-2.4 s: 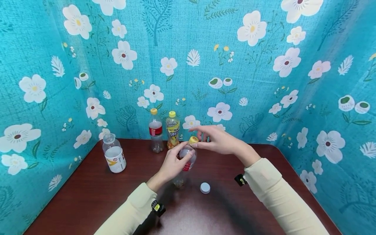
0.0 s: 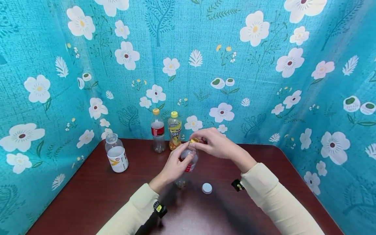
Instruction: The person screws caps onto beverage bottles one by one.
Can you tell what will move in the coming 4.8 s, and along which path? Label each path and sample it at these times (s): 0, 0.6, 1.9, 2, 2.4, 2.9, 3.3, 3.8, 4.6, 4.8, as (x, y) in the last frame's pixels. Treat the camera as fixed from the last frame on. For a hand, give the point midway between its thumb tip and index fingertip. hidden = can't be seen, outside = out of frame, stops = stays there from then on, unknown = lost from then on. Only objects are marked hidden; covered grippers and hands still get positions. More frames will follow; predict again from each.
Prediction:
clear bottle with pink-red label: (187, 164) (187, 164) (186, 144) (186, 142) (188, 139) stops
yellow bottle cap: (193, 141) (194, 140) (186, 125) (187, 123) (188, 119) (189, 115) stops
left hand: (197, 148) (198, 148) (191, 130) (191, 128) (193, 124) (193, 122) (182, 125) (133, 134) (116, 141) (119, 142)
right hand: (192, 145) (193, 144) (209, 145) (210, 148) (210, 168) (216, 175) (215, 177) (206, 188) (208, 186) (209, 186)

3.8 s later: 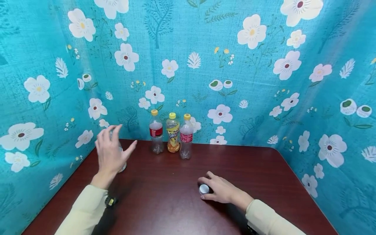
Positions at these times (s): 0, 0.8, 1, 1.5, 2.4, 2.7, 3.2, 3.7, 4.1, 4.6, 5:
wide-mouth bottle with white label: (119, 157) (115, 154) (115, 155) (128, 154) (154, 157) (164, 160) (174, 163) (183, 164) (186, 166) stops
white bottle cap: (204, 189) (206, 186) (207, 185) (205, 177) (207, 162) (204, 158) (199, 153) (195, 146) (194, 148) stops
left hand: (131, 134) (115, 142) (118, 142) (132, 143) (161, 145) (173, 149) (184, 153) (193, 155) (198, 157) stops
right hand: (203, 189) (205, 187) (206, 187) (205, 179) (207, 164) (205, 160) (198, 154) (195, 149) (194, 150) stops

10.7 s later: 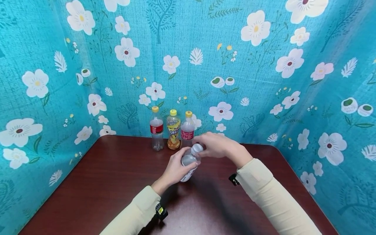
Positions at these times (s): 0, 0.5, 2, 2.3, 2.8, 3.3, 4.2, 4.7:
wide-mouth bottle with white label: (189, 164) (189, 164) (188, 164) (189, 164) (188, 164) (186, 164) (187, 164) (180, 156)
white bottle cap: (197, 148) (198, 149) (197, 149) (196, 149) (196, 150) (193, 149) (194, 150) (184, 141)

